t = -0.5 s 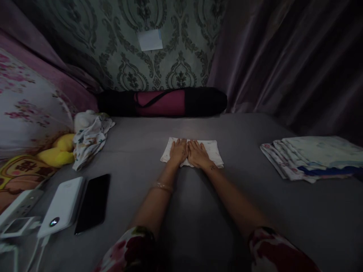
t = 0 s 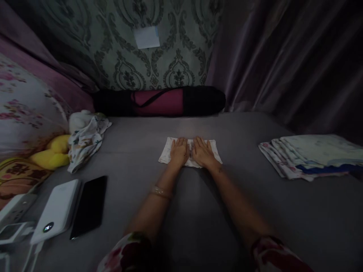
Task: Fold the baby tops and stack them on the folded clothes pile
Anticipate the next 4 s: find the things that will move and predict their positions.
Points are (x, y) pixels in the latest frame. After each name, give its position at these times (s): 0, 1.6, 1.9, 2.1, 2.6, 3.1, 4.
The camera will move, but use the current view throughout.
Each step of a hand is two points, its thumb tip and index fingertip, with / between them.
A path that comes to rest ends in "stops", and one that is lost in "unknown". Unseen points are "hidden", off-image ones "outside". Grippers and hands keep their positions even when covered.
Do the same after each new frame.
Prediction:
left hand: (188, 146)/(186, 140) (169, 143)/(168, 137) (165, 143)/(165, 140) (165, 143)/(165, 141) (159, 144)/(162, 145) (165, 144)/(165, 147) (186, 147)/(185, 141)
right hand: (193, 148)/(193, 140) (189, 151)/(191, 142) (183, 149)/(186, 140) (176, 152)/(180, 143) (164, 149)/(167, 140) (188, 144)/(192, 137) (192, 148)/(195, 141)

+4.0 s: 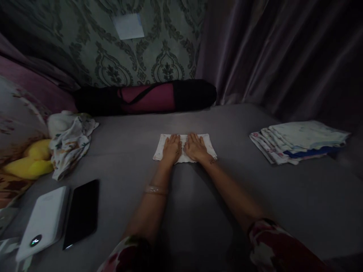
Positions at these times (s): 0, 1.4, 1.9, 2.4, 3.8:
white baby top with small dotted print: (185, 148) hidden (186, 149) (225, 145) (320, 127)

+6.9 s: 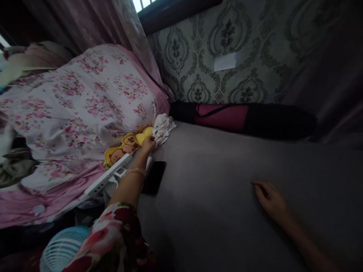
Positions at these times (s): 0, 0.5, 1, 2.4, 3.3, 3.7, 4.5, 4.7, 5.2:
white long-sleeved baby top with lion print: (163, 131) (164, 132) (166, 127) (278, 182) (266, 183) (270, 183) (264, 178) stops
left hand: (156, 143)/(156, 140) (159, 133)/(160, 135) (167, 133)/(166, 134) (271, 167)/(269, 167) (266, 175)/(271, 172) (270, 172)/(275, 171) (251, 165)/(254, 164) (252, 165)/(248, 162) (244, 162)/(239, 163)
right hand: (256, 187)/(252, 184) (256, 187)/(251, 185) (257, 188)/(251, 185) (341, 193)/(333, 196) (275, 175)/(270, 172) (280, 177)/(276, 171) (290, 169)/(287, 171) (290, 169)/(288, 172) (292, 171)/(286, 170)

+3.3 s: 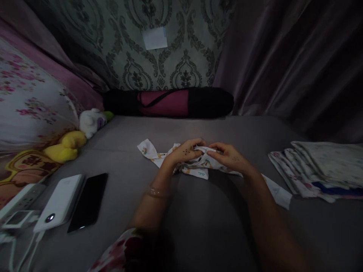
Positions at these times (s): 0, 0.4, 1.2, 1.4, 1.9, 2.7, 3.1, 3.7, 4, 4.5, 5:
white long-sleeved baby top with lion print: (201, 162) (203, 162) (201, 158) (200, 157) (199, 157) (194, 135) (196, 143) (196, 147) (205, 151) (205, 136) (198, 121)
left hand: (202, 154)/(206, 150) (204, 151)/(207, 148) (191, 148)/(194, 147) (191, 149)/(189, 146) (185, 147)/(183, 149) (159, 84)/(158, 89) (157, 97)/(157, 103) (161, 93)/(164, 98) (166, 98)/(168, 103) (159, 87)/(161, 92) (150, 68)/(153, 73)
right hand: (208, 152)/(206, 150) (210, 154)/(208, 148) (217, 144)/(217, 145) (217, 143)/(218, 145) (218, 145)/(216, 145) (244, 88)/(241, 93) (244, 100)/(242, 104) (247, 107)/(239, 108) (245, 95)/(237, 97) (255, 96)/(242, 102) (248, 74)/(249, 75)

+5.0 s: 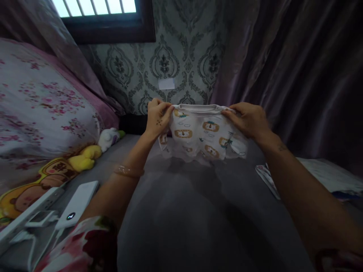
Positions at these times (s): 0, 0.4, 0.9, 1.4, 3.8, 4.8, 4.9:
white long-sleeved baby top with lion print: (199, 136) (199, 150) (192, 197) (192, 195) (191, 177) (191, 180) (191, 180)
left hand: (173, 106)/(172, 108) (160, 110)/(162, 101) (174, 157)/(173, 161) (175, 158)/(176, 159) (213, 164)/(212, 157) stops
right hand: (224, 112)/(226, 112) (245, 121)/(242, 119) (204, 161)/(206, 164) (204, 161)/(203, 162) (250, 159)/(250, 158) (212, 155)/(212, 155) (212, 155)/(212, 156)

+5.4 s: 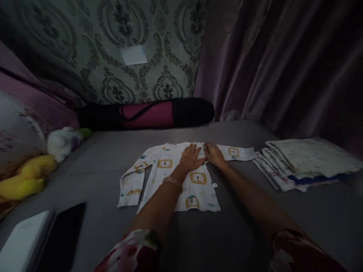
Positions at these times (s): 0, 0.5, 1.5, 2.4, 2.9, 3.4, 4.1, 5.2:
left hand: (205, 159)/(201, 148) (206, 159)/(201, 149) (127, 177)/(121, 176) (113, 168)/(115, 167) (93, 177)/(99, 171) (100, 169)/(96, 170) (114, 160)/(108, 155) (110, 163)/(101, 162)
right hand: (206, 147)/(205, 144) (227, 155)/(228, 148) (223, 153)/(226, 150) (154, 153)/(159, 147) (154, 154)/(157, 146) stops

